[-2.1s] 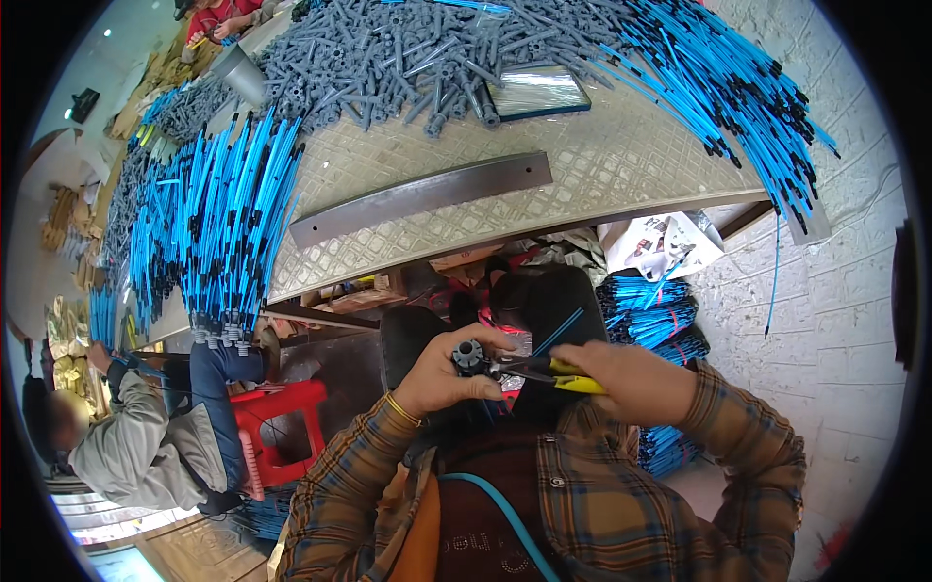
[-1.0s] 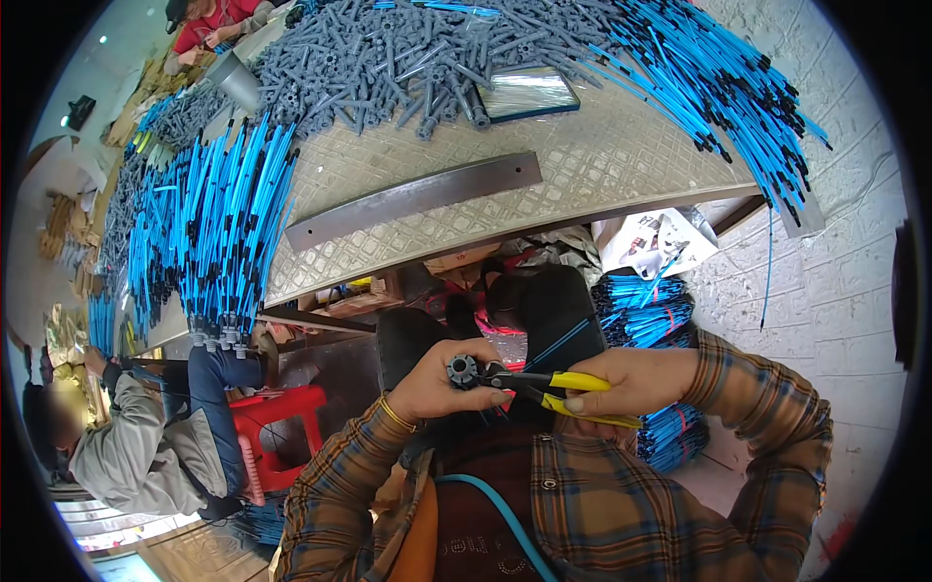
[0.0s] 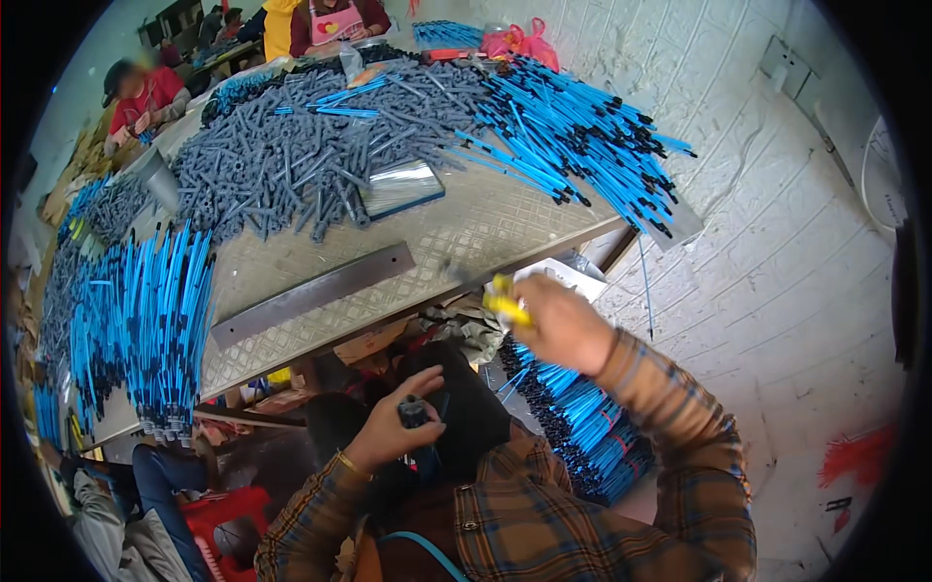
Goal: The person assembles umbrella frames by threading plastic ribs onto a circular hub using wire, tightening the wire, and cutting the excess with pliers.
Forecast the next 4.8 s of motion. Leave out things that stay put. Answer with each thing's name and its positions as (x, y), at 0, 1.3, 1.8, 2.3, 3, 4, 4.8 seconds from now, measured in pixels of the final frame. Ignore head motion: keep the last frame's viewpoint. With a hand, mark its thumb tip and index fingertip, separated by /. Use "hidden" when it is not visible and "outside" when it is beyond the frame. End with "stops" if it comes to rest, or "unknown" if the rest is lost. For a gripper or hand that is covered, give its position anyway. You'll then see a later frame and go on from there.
yellow-handled pliers: (492, 294) (514, 226) stops
blue umbrella rib assembly: (418, 429) (402, 493) (372, 494) (381, 484) (397, 503) (412, 480) (392, 486)
left hand: (442, 425)/(442, 379) (326, 463)/(345, 457) (353, 485)/(366, 489) (366, 465)/(377, 471) (372, 516)/(377, 506) (273, 212)/(279, 202) (365, 470)/(371, 448)
right hand: (513, 329)/(512, 300) (429, 505)/(392, 487) (414, 487)/(363, 432) (400, 496)/(378, 477) (416, 515)/(403, 498) (415, 480)/(409, 482) (407, 491)/(390, 485)

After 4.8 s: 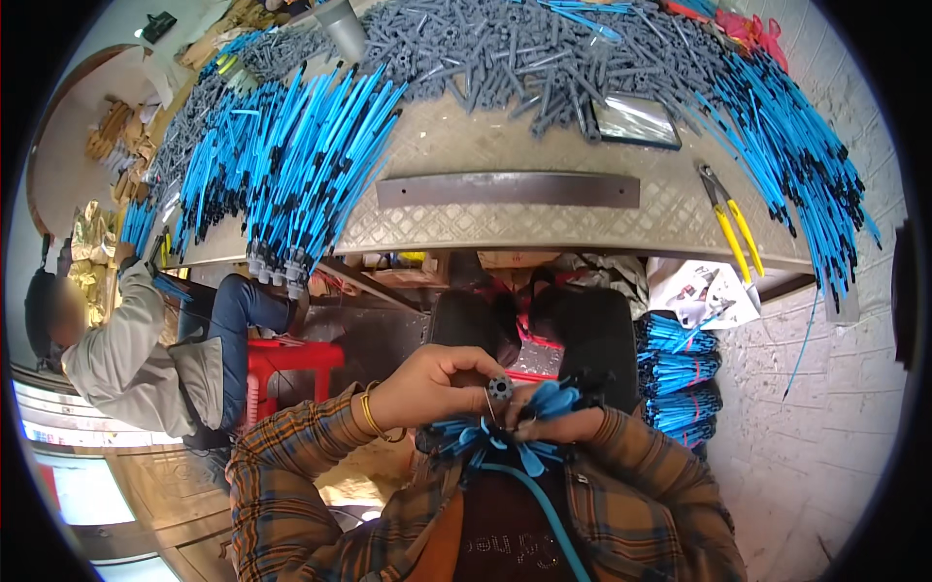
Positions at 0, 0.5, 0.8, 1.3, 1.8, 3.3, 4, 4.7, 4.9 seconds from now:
blue umbrella rib assembly: (502, 426) (493, 441) (491, 443) (486, 449) (492, 448) (489, 485) (496, 485) (463, 363) (468, 369)
gray plastic hub: (499, 388) (489, 427) (485, 429) (482, 438) (484, 433) (493, 482) (501, 487) (463, 367) (466, 373)
left hand: (486, 400)/(503, 380) (481, 433)/(492, 419) (476, 435)/(490, 421) (458, 447)/(486, 424) (484, 453)/(491, 420) (471, 492)/(475, 450) (500, 476)/(521, 415) (467, 390)/(451, 352) (468, 390)/(459, 362)
right hand: (514, 437)/(498, 422) (494, 450)/(493, 432) (495, 453)/(499, 436) (491, 454)/(495, 436) (493, 447)/(495, 429) (501, 491)/(472, 450) (506, 489)/(491, 463) (455, 379)/(466, 349) (529, 356)/(502, 338)

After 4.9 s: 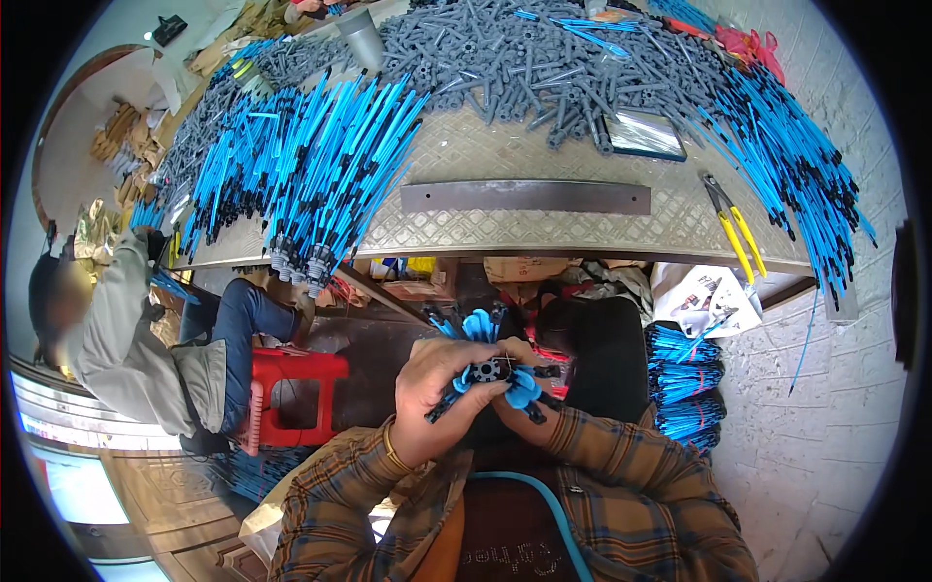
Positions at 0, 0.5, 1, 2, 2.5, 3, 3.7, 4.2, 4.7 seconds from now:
yellow-handled pliers: (731, 223) (731, 223) (731, 223) (731, 223) (727, 222) (598, 356) (575, 354) (590, 380) (606, 366)
blue umbrella rib assembly: (489, 367) (488, 392) (494, 393) (502, 382) (516, 362) (500, 367) (503, 361) (521, 338) (525, 336)
gray plastic hub: (488, 371) (485, 381) (495, 382) (494, 384) (498, 372) (491, 367) (488, 368) (507, 356) (512, 349)
left hand: (494, 384)/(486, 355) (493, 403)/(488, 365) (516, 399)/(509, 371) (513, 395)/(510, 373) (524, 380)/(521, 372) (523, 392)/(524, 362) (519, 401)/(532, 355) (530, 388)/(540, 356) (532, 393)/(540, 358)
right hand: (546, 357)/(519, 339) (513, 396)/(507, 387) (515, 395)/(516, 388) (520, 390)/(525, 378) (733, 235)/(745, 232) (639, 366)/(629, 349) (621, 360)/(608, 345) (609, 409)/(590, 359) (611, 405)/(595, 374)

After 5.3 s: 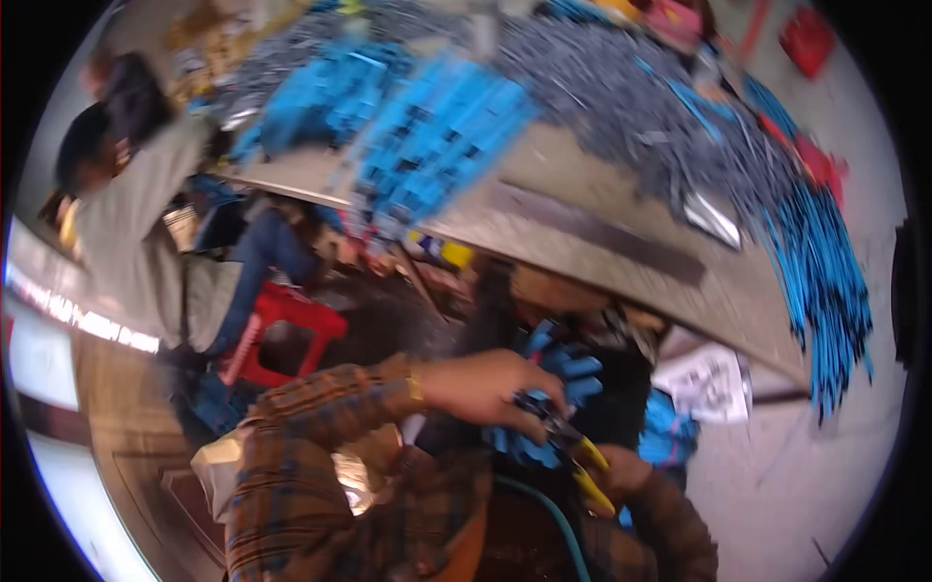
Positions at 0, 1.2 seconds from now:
right hand: (593, 489)/(565, 458) (601, 464)/(584, 474)

